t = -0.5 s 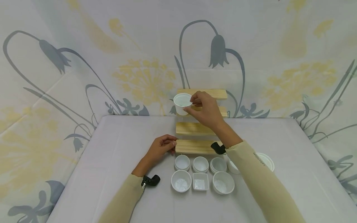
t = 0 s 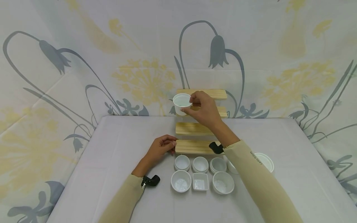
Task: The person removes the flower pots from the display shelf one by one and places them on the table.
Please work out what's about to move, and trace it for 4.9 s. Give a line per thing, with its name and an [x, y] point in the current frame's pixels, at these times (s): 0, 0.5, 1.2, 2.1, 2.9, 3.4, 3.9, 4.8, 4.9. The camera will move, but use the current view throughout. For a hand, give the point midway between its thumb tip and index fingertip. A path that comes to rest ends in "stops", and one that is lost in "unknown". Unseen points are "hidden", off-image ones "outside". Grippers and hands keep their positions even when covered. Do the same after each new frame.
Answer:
white round plastic flower pot: [182, 104] [184, 104] [193, 110] [211, 121] [228, 130] [244, 136] [260, 141] [274, 148] [277, 149]
right hand: [188, 106] [191, 107] [200, 115] [218, 127] [235, 140] [249, 147] [264, 151] [278, 160] [280, 161]

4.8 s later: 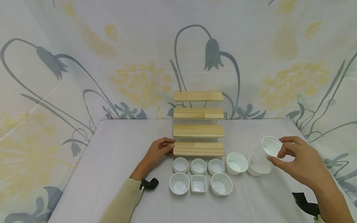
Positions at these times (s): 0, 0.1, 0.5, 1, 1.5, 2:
white round plastic flower pot: [271, 148] [273, 149] [281, 153] [284, 156] [281, 160] [279, 163]
right hand: [275, 160] [277, 160] [284, 163] [289, 163] [287, 167] [285, 169]

